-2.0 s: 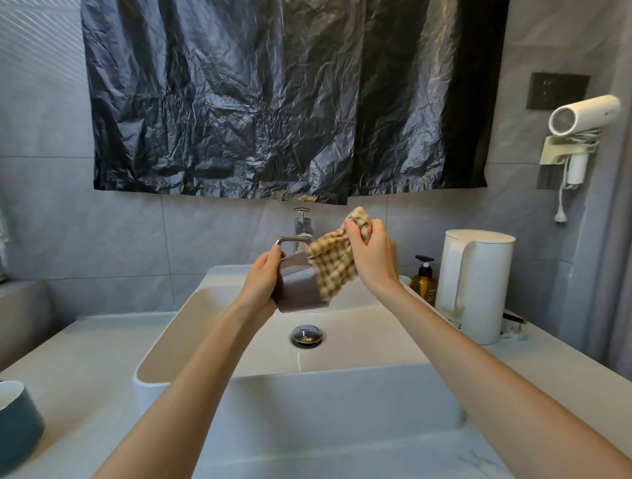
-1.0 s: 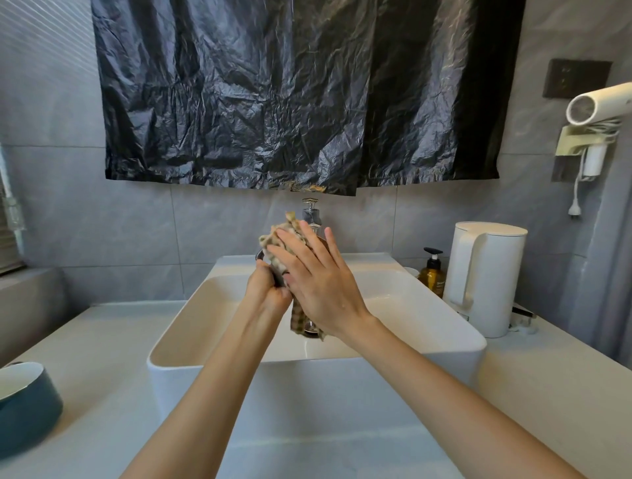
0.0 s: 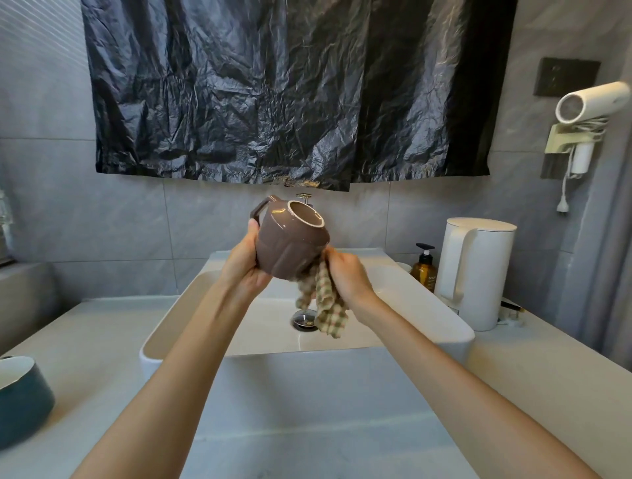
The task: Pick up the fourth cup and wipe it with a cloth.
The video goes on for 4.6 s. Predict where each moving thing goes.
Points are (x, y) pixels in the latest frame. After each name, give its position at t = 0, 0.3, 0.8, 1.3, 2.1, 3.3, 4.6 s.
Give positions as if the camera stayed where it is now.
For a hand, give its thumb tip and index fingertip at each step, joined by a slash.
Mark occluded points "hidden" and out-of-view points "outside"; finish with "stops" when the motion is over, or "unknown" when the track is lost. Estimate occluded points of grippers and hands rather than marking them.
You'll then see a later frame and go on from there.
brown ceramic mug: (290, 240) (283, 249) (283, 266) (285, 274) (309, 291) (331, 253) (308, 255)
checkered cloth: (324, 294) (306, 279) (302, 285) (299, 314) (359, 289) (336, 286) (325, 307)
left hand: (257, 221)/(286, 223) (253, 230)/(280, 235) (265, 236)/(276, 252) (253, 250)/(267, 259) (290, 252)/(300, 265) (308, 259)/(304, 270) (299, 279)/(295, 292)
right hand: (328, 243)/(315, 266) (311, 253)/(303, 221) (315, 234)/(300, 224) (313, 278)/(312, 250) (321, 252)/(322, 250) (338, 276)/(337, 271) (314, 270)/(305, 270)

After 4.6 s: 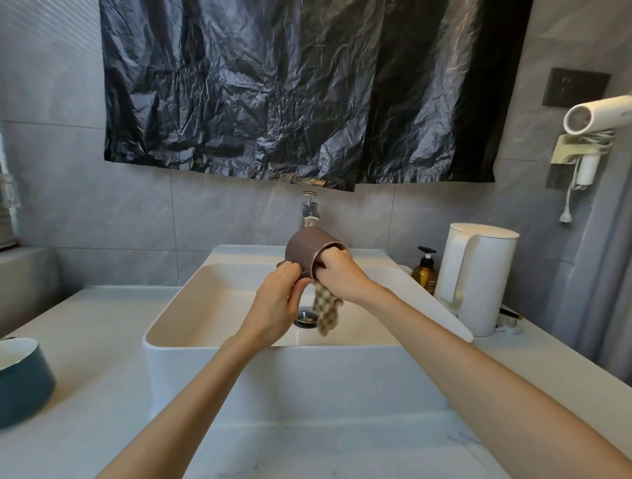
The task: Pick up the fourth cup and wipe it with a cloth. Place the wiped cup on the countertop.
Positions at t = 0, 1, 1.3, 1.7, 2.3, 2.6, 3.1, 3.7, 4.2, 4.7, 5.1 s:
brown ceramic mug: (312, 252) (317, 265) (322, 270) (321, 273) (325, 274) (330, 282) (327, 281) (352, 272) (401, 281) (396, 283) (351, 231)
checkered cloth: (326, 304) (329, 277) (323, 281) (324, 279) (326, 276) (338, 284) (336, 285) (404, 226) (502, 341) (502, 421) (502, 421)
left hand: (303, 275)/(297, 288) (312, 279)/(315, 292) (307, 281)/(317, 285) (313, 288)/(309, 301) (308, 285)/(304, 298) (316, 291)/(311, 303) (313, 289)/(306, 300) (331, 276)/(332, 295) (373, 276)/(368, 304) (368, 275)/(359, 302) (324, 225)/(314, 248)
right hand: (317, 267)/(308, 267) (335, 274)/(332, 272) (328, 280)/(312, 278) (328, 281)/(316, 261) (317, 288)/(322, 299) (355, 293)/(347, 285) (355, 288)/(351, 279) (426, 242)/(412, 239) (532, 347)/(521, 340) (457, 326)/(465, 285) (349, 249)/(371, 205)

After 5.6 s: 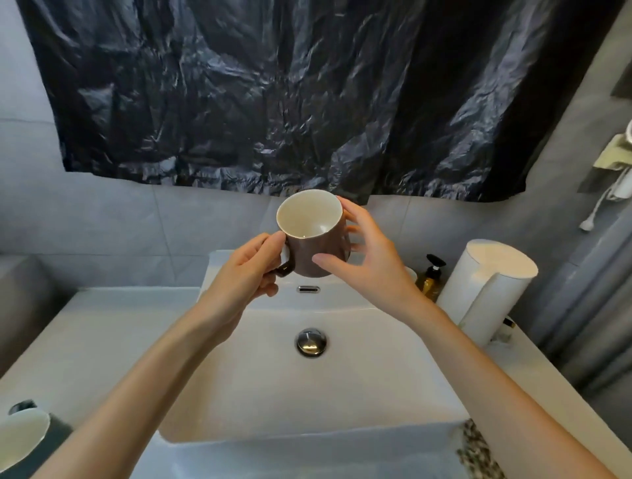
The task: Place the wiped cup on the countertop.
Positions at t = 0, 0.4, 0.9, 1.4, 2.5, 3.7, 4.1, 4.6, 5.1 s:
brown ceramic mug: (314, 233) (251, 228) (220, 331) (104, 376) (107, 349) (92, 348) (92, 348) (81, 346) (116, 342)
teal ceramic mug: (28, 444) (28, 444) (28, 444) (28, 444) (28, 444) (28, 453) (21, 397) (16, 359) (33, 354)
left hand: (286, 233)/(270, 263) (224, 240)/(206, 270) (195, 342)/(204, 391) (61, 420)/(45, 327) (104, 367)/(107, 327) (3, 413)/(35, 397) outside/(5, 358) (35, 361)/(5, 336) (18, 368)/(46, 319)
right hand: (313, 254)/(333, 200) (273, 216)/(294, 206) (229, 322)/(237, 308) (118, 353)/(143, 346) (124, 327)/(123, 335) (40, 436)/(56, 446) (39, 389)/(33, 411) (60, 343)/(86, 319) (100, 358)/(123, 314)

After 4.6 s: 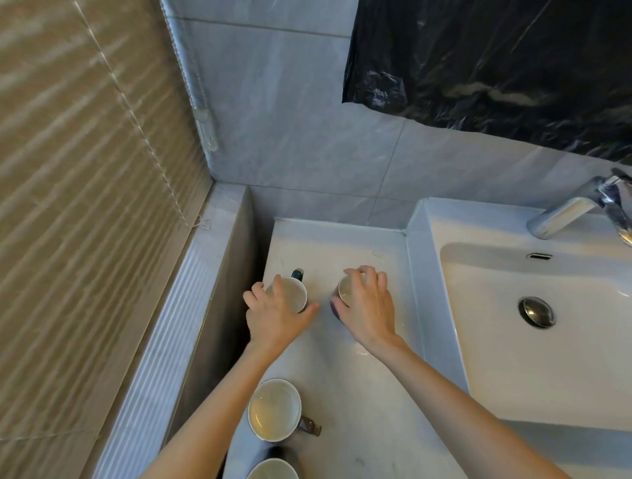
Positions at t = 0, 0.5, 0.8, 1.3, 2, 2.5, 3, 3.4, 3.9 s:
brown ceramic mug: (346, 295) (354, 289) (358, 269) (359, 238) (363, 228) stops
teal ceramic mug: (290, 298) (291, 291) (295, 273) (310, 233) (315, 223) stops
left hand: (317, 306)/(275, 276) (290, 304)/(294, 260) (285, 282)/(307, 245) (305, 241)/(318, 208) (321, 232)/(313, 196) (324, 227)/(299, 210) (317, 231)/(300, 207) (276, 334)/(273, 306) (269, 437)/(254, 388)
right hand: (336, 294)/(345, 271) (352, 304)/(355, 261) (369, 281)/(352, 243) (368, 243)/(364, 208) (364, 238)/(381, 207) (360, 235)/(381, 218) (362, 244)/(375, 225) (338, 344)/(331, 332) (306, 428)/(314, 418)

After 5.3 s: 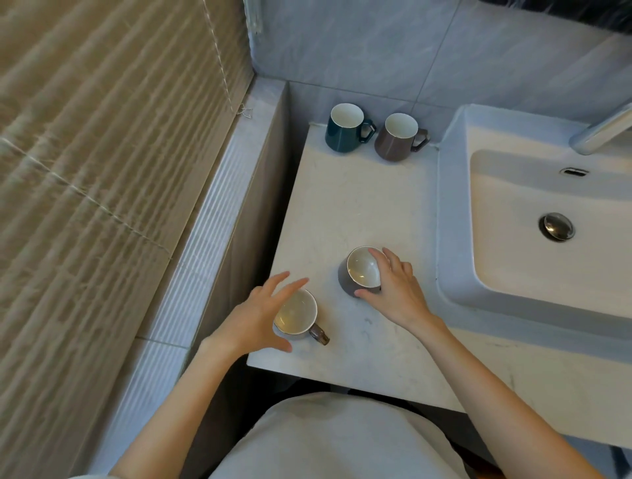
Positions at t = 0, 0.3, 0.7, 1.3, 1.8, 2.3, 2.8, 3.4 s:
brown ceramic mug: (361, 274) (360, 269) (377, 237) (387, 188) (387, 179) stops
brown ceramic mug: (295, 313) (298, 310) (324, 225) (342, 168) (344, 152) stops
left hand: (295, 346)/(303, 275) (298, 333)/(309, 282) (334, 247)/(327, 204) (352, 185)/(341, 149) (354, 169)/(339, 129) (357, 170)/(336, 126) (351, 170)/(326, 141) (353, 170)/(325, 138)
right hand: (356, 291)/(370, 250) (351, 283)/(379, 241) (370, 243)/(393, 205) (383, 188)/(399, 153) (385, 179)/(402, 140) (391, 178)/(431, 147) (385, 176)/(416, 158) (388, 176)/(417, 156)

